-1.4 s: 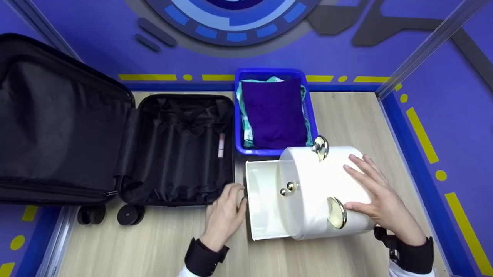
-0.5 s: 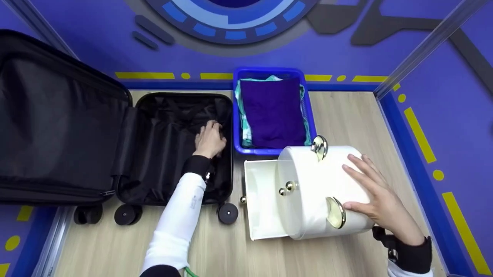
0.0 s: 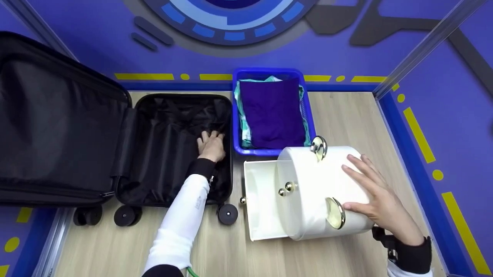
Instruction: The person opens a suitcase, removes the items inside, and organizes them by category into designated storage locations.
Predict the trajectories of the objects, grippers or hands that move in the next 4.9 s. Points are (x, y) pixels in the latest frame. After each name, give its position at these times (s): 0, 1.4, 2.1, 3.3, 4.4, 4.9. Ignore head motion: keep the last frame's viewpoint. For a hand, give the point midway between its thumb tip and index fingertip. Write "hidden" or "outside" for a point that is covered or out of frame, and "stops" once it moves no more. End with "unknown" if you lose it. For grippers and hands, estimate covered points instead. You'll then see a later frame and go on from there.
left hand: (227, 145) (236, 124) (277, 180) (276, 199) (256, 205) (248, 206)

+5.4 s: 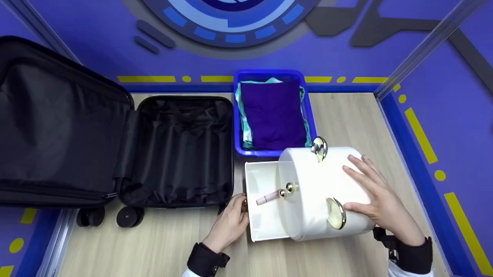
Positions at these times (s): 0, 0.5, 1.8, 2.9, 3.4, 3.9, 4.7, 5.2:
white cosmetic organizer with gold ears: (326, 193) (326, 193) (326, 193) (326, 193) (326, 193) (328, 192) (331, 191) (344, 187)
white organizer drawer with gold knob: (265, 201) (269, 201) (277, 200) (282, 203) hidden hidden hidden hidden
left hand: (250, 206) (255, 207) (274, 204) (283, 207) (284, 208) (284, 208) (286, 211) (285, 213)
right hand: (346, 190) (347, 190) (346, 190) (346, 190) (349, 208) (332, 210) (331, 210) (357, 210)

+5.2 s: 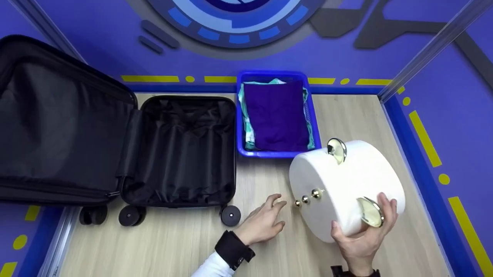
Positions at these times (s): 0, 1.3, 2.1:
white cosmetic organizer with gold ears: (347, 189) (368, 147) (357, 105)
left hand: (287, 214) (281, 216) (247, 203)
right hand: (360, 213) (397, 171) (387, 121)

